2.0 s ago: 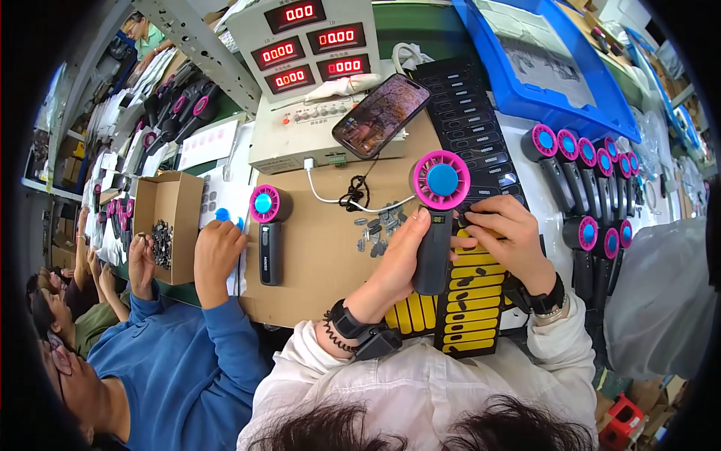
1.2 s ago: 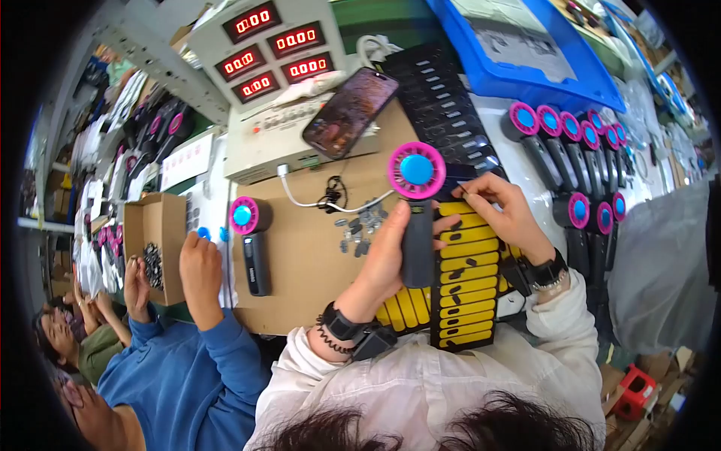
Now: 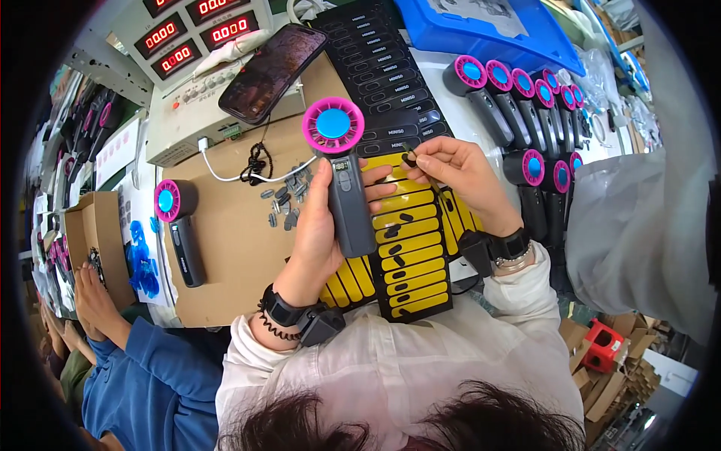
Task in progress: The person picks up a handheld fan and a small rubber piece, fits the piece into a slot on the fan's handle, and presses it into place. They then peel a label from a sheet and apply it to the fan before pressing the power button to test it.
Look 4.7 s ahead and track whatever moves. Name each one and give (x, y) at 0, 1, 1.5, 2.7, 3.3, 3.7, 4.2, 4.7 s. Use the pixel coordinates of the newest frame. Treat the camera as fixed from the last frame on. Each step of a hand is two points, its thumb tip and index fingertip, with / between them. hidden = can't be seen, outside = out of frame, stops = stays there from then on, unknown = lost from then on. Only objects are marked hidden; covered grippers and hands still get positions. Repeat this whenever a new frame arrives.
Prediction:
black handheld fan with pink and blue head: (344, 173) (366, 181) (359, 183) (361, 186) (363, 186) (371, 187) (373, 188) (348, 165)
black MINISO label: (421, 170) (427, 188) (418, 201) (421, 194) (414, 201) (413, 205) (421, 198) (424, 184)
left hand: (318, 160)/(365, 160) (350, 165)/(382, 175) (347, 166)/(377, 177) (346, 167)/(373, 175) (356, 170)/(376, 177) (364, 169)/(379, 177) (363, 174)/(379, 179) (358, 166)/(368, 158)
right hand: (422, 161)/(412, 156) (428, 183)/(422, 179) (411, 183)/(405, 185) (420, 169)/(413, 176) (410, 183)/(409, 187) (410, 189)/(411, 194) (416, 175)/(404, 178) (428, 174)/(424, 169)

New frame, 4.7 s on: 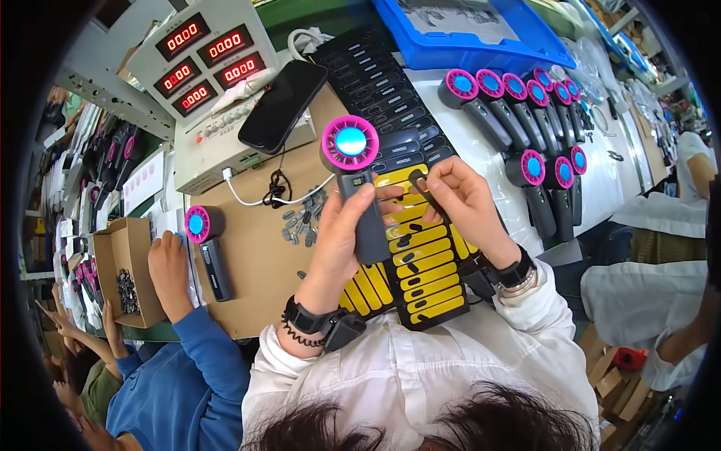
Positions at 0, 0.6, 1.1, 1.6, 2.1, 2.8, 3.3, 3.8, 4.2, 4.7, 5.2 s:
black MINISO label: (429, 197) (430, 228) (425, 215) (389, 211) (377, 211) (375, 213) (375, 212) (374, 213) (374, 215) (378, 216) (381, 218)
left hand: (366, 186)/(376, 178) (406, 211)/(383, 178) (394, 211)/(379, 178) (315, 184)/(371, 164) (311, 192)/(367, 169) (310, 195)/(363, 164) (314, 193)/(365, 167) (366, 203)/(367, 169) (365, 199)/(362, 165) (372, 208)/(368, 167) (374, 211)/(370, 170)
right hand: (432, 188)/(429, 183) (424, 228)/(423, 217) (444, 238)/(441, 223) (408, 238)/(405, 218) (397, 238)/(392, 218) (394, 239)/(390, 219) (390, 235)/(389, 218) (387, 236)/(389, 220) (388, 235)/(387, 219) (392, 231)/(389, 212) (398, 231)/(385, 201)

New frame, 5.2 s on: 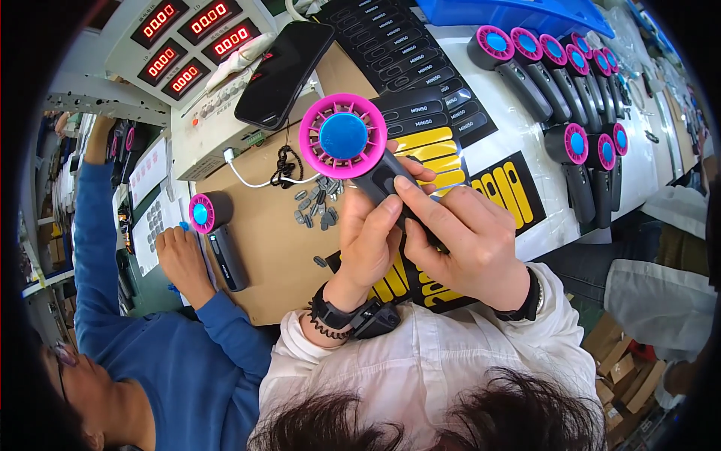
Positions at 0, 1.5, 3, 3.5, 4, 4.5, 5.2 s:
left hand: (394, 194)/(389, 142) (390, 196)/(386, 144) (389, 201)/(380, 138) (390, 184)/(389, 142) (395, 182)/(394, 142) (394, 179)/(395, 142) (383, 175)/(398, 146)
right hand: (423, 216)/(407, 183) (417, 221)/(407, 186) (420, 242)/(421, 222) unknown

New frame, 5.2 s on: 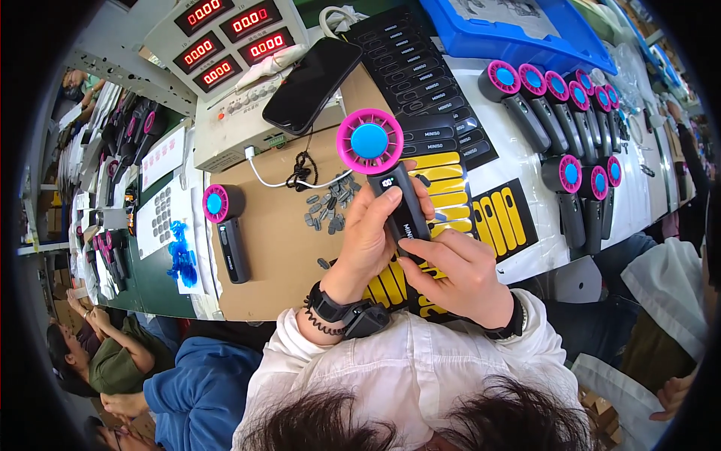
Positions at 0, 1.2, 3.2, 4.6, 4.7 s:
black handheld fan with pink and blue head: (388, 183) (393, 186) (387, 186) (417, 163) (420, 168)
black MINISO label: (400, 210) (401, 217) (399, 217) (445, 195) (448, 203)
left hand: (394, 186)/(408, 163) (404, 207)/(419, 169) (394, 191)/(410, 164) (378, 152)/(452, 147) (379, 154)/(460, 153)
right hand: (410, 258)/(410, 242) (402, 273)/(407, 258) unknown

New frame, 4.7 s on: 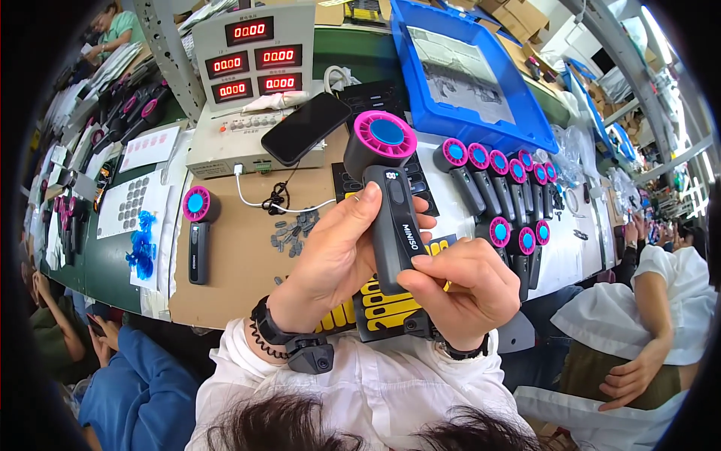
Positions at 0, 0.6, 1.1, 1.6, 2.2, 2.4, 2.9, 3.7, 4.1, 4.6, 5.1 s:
black handheld fan with pink and blue head: (386, 195) (387, 205) (389, 211) (376, 216) (379, 219) (377, 218) (373, 218) (370, 213) (371, 213) (370, 213) (380, 213)
black MINISO label: (402, 216) (396, 228) (391, 241) (372, 253) (373, 255) (372, 253) (369, 251) (366, 247) (366, 247) (365, 247) (373, 244)
left hand: (365, 180)/(412, 191) (355, 193)/(408, 204) (366, 200)/(413, 205) (362, 211)/(399, 214) (364, 210)/(397, 211) (361, 209)/(387, 207) (363, 214)/(375, 206) (347, 200)/(375, 210) (348, 199)/(374, 208) (349, 200)/(374, 207) (359, 199)/(383, 210)
right hand: (397, 274)/(425, 259) (391, 298)/(416, 275) (381, 310)/(398, 291) (364, 319)/(375, 308) (365, 315)/(387, 291) (365, 308)/(398, 280) (364, 299)/(397, 267) (358, 303)/(395, 277) (355, 303)/(395, 277) (354, 301)/(392, 276) (359, 293)/(388, 267)

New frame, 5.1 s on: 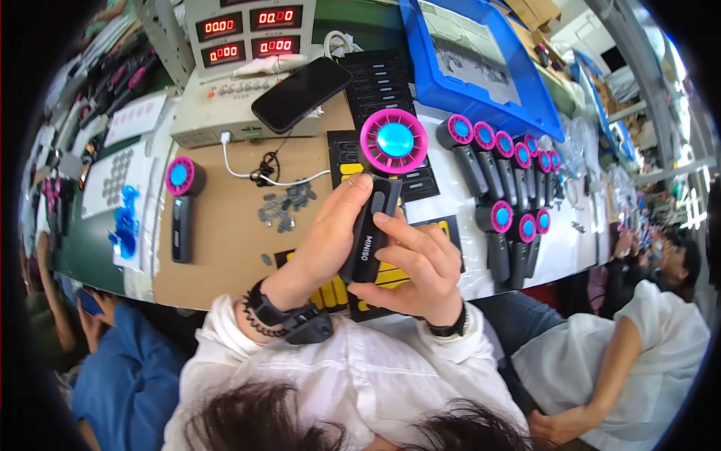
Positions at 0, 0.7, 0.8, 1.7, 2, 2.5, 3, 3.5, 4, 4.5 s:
black handheld fan with pink and blue head: (382, 193) (367, 177) (361, 175) (352, 171) (352, 173) (352, 172) (350, 174) (361, 182) stops
black MINISO label: (372, 227) (369, 205) (364, 202) (355, 204) (355, 206) (353, 203) (351, 206) (358, 214) stops
left hand: (359, 176)/(385, 189) (358, 171)/(386, 186) (355, 177)/(379, 182) (363, 191)/(363, 175) (363, 193)/(363, 175) (361, 190)/(362, 173) (360, 195)/(360, 173) (357, 209)/(363, 173) (359, 213)/(367, 171) (357, 215)/(365, 173)
right hand: (355, 280)/(388, 254) (361, 260)/(387, 235) (360, 259)/(385, 233) (350, 265)/(372, 235) (351, 266)/(371, 234) (347, 261)/(373, 224) (346, 263)/(384, 222) (347, 265)/(375, 222) stops

